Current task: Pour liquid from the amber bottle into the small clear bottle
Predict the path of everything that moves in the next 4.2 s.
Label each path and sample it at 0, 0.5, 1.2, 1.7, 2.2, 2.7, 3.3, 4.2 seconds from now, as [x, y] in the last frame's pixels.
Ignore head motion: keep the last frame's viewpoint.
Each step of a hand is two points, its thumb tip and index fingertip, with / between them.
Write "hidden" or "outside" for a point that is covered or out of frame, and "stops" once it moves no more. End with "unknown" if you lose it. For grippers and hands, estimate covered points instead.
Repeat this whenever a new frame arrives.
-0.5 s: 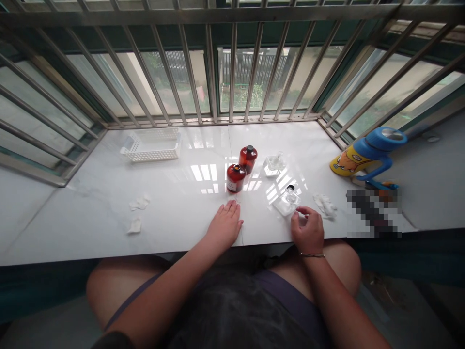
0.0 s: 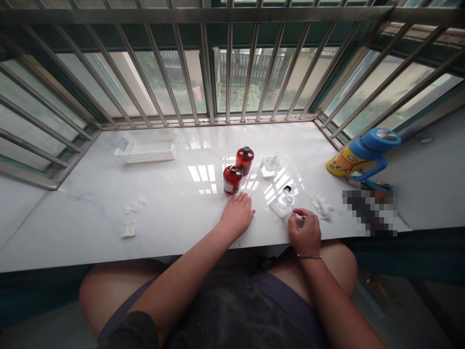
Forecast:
small clear square bottle: [282, 204] [282, 204] [284, 204] [226, 223] [229, 224] [229, 223] [228, 226] [229, 227]
white pump cap with tube: [299, 217] [299, 219] hidden hidden hidden [312, 208] [234, 226] [225, 222]
small white wipe: [187, 203] [172, 197] [137, 184] stops
left hand: [253, 210]/[251, 199] [179, 206]/[178, 198] [177, 208]/[177, 206] [214, 253]/[208, 235] [237, 238]/[229, 204] [238, 233]/[225, 205] stops
right hand: [293, 216]/[295, 211] [292, 216]/[296, 211] [280, 212]/[301, 195] [228, 238]/[232, 208] [313, 208]/[320, 199] [306, 207]/[317, 207] [236, 228]/[229, 222] [227, 238]/[243, 206]

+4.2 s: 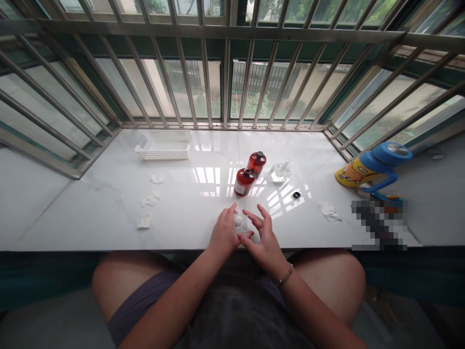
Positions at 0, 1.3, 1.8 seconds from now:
right hand: [240, 235]/[257, 206] [238, 228]/[251, 207] [234, 225]/[249, 211]

